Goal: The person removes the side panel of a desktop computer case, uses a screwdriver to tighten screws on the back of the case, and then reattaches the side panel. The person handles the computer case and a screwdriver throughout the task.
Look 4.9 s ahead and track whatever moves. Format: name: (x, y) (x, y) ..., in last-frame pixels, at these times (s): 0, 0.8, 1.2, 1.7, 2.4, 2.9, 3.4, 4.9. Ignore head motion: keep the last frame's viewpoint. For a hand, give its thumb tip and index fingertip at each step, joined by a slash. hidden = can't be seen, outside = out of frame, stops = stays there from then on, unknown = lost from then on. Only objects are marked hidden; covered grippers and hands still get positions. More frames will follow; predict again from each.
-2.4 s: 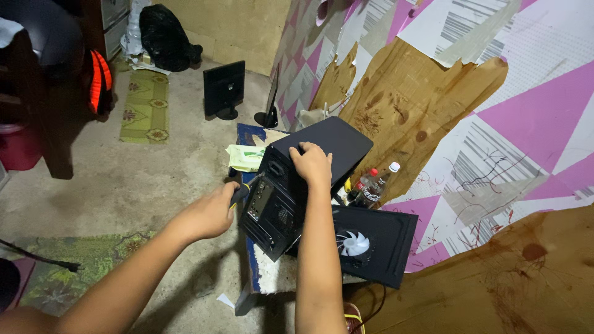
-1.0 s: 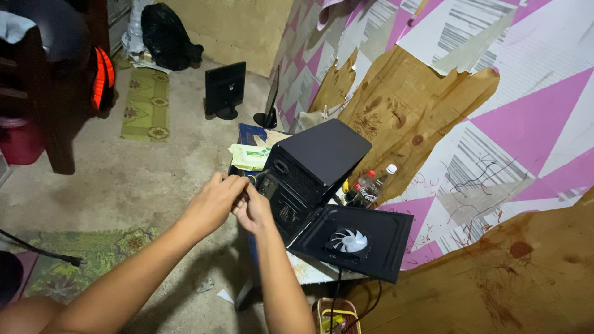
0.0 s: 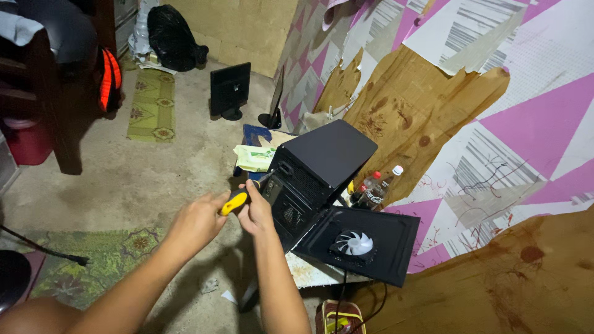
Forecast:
yellow and black screwdriver: (239, 198) (240, 190) (242, 188) (240, 195) (244, 195) (232, 208) (241, 245) (277, 256)
left hand: (223, 217)/(228, 194) (230, 207)/(222, 201) (236, 208)/(228, 192) (260, 155)/(288, 141) (273, 156)/(291, 144) (275, 156)/(291, 144) (271, 152)/(292, 142) (314, 196)/(304, 153)
right hand: (252, 181)/(242, 185) (253, 189)/(242, 181) (248, 177)/(243, 183) (247, 181)/(245, 185) (257, 181)/(252, 193) (235, 195)/(234, 200) (243, 241)/(242, 240) (336, 247)/(328, 246)

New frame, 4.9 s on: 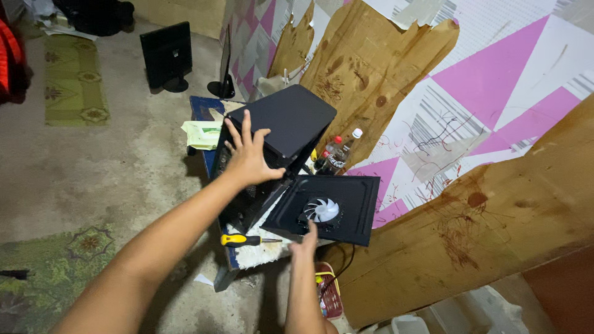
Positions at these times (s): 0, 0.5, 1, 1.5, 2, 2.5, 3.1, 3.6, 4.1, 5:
black side panel with fan: (323, 210) (327, 213) (316, 197) (301, 175) (300, 168) (299, 171) (294, 173) (290, 172) (292, 170) (288, 168)
left hand: (282, 173)/(266, 129) (264, 165)/(254, 120) (266, 168)/(257, 119) (272, 172)/(259, 127) (275, 176)/(255, 127) (270, 170)/(258, 131) (269, 168)/(256, 132) (271, 169)/(257, 132) (271, 167)/(259, 131) (274, 159)/(265, 134)
right hand: (310, 218)/(302, 219) (323, 227)/(332, 224) (295, 208)/(311, 206) (257, 188)/(292, 174) (249, 189)/(284, 172) (247, 191)/(280, 171) (291, 174)/(300, 166) (319, 134)/(324, 133) (317, 135)/(324, 136) (337, 116)/(325, 116)

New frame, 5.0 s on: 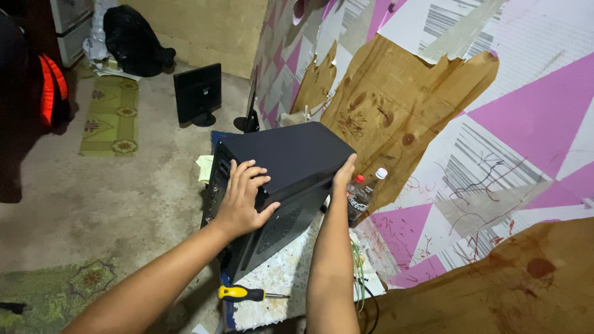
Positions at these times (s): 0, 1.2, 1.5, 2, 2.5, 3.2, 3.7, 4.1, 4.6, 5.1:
black desktop computer case: (277, 187) (276, 179) (278, 173) stops
black side panel with fan: (286, 221) (284, 206) (280, 202) (280, 206) (281, 202) (283, 202) (281, 202) (280, 199) (277, 200) (275, 199)
left hand: (277, 204)/(266, 176) (273, 175)/(250, 160) (265, 164)/(245, 149) (242, 200)/(219, 168) (238, 228)/(209, 200) (226, 246)/(209, 211) (226, 245)/(209, 220) (224, 241)/(210, 213) (227, 238)/(207, 214) (226, 236)/(203, 219)
right hand: (356, 153)/(344, 152) (355, 155)/(348, 167) (354, 161)/(348, 174) (333, 187)/(334, 186) (311, 204)/(326, 186) (313, 204)/(323, 192) (312, 204)/(321, 196) (313, 205)/(323, 198) (300, 234)/(308, 221) (301, 235)/(310, 228)

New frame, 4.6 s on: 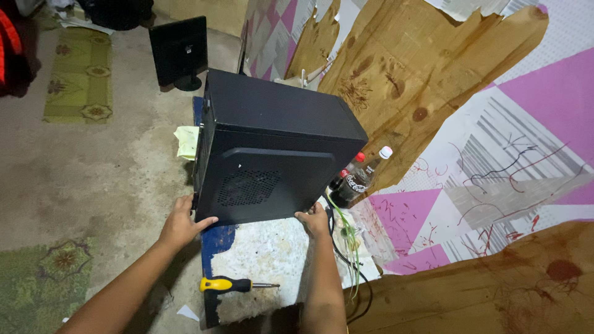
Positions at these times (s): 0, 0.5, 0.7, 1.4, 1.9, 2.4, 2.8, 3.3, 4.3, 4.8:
left hand: (216, 219)/(193, 193) (215, 217)/(189, 197) (215, 219)/(190, 198) (217, 216)/(185, 191) (241, 152)/(200, 116) (241, 153)/(211, 116) (237, 170)/(204, 126) (219, 205)/(198, 173) (203, 226)/(197, 208) (196, 203)/(189, 192)
right hand: (296, 213)/(305, 199) (297, 214)/(307, 206) (297, 214)/(307, 205) (300, 212)/(307, 210) (358, 150)/(356, 144) (356, 144)/(353, 148) (347, 145)/(362, 146) (317, 144)/(342, 126) (313, 153)/(332, 131) (327, 159)/(337, 133)

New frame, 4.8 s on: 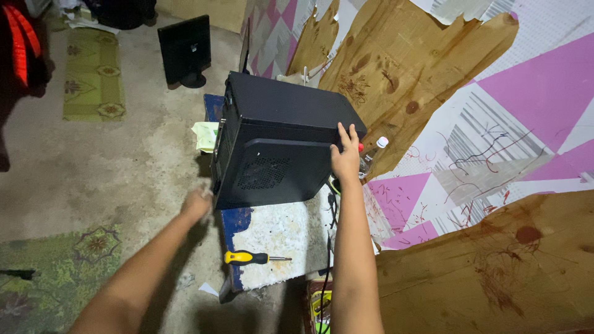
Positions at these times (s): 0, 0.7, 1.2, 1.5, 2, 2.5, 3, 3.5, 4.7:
black side panel with fan: (283, 167) (279, 167) (275, 167) (274, 165) (273, 164) (270, 165) (266, 166) (267, 164) (282, 166)
left hand: (214, 191)/(207, 181) (210, 167)/(212, 167) (209, 169)/(206, 168) (206, 167)/(198, 167) (202, 175)/(212, 172) (219, 208)/(210, 181) (218, 206)/(206, 185) (222, 203)/(204, 188) (232, 208)/(210, 197)
right hand: (333, 146)/(342, 123) (334, 173)/(319, 175) (325, 179)/(319, 176) (324, 183)/(320, 180) (308, 190)/(310, 180) (304, 197)/(308, 190) (305, 199)/(310, 194) (306, 196)/(310, 194) (308, 186)/(311, 177)

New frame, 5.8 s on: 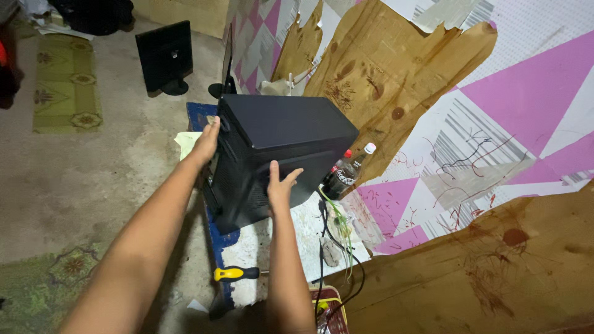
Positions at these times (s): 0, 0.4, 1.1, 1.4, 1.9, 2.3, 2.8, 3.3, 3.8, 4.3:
black desktop computer case: (277, 158) (281, 158) (290, 162) (292, 165) (294, 161) (295, 161) (302, 159) stops
black side panel with fan: (283, 184) (303, 187) hidden hidden hidden hidden hidden hidden hidden hidden
crumpled gray rag: (331, 253) (331, 253) (331, 253) (331, 253) (331, 253) (331, 253) (331, 253) (326, 248) (330, 258) (294, 287)
left hand: (216, 120)/(218, 127) (241, 143)/(231, 144) (262, 167)/(242, 129) (274, 165)/(277, 129) (281, 167)/(278, 139) (292, 174)/(283, 140) (298, 170)/(286, 141) stops
right hand: (275, 164)/(302, 172) (313, 168)/(319, 166) (341, 161)/(327, 157) (321, 158)/(340, 151) (326, 158)/(340, 148) (351, 174)/(340, 163) (339, 236)/(341, 236) (324, 254)/(333, 247) (332, 261)/(336, 257) (307, 289)/(299, 278)

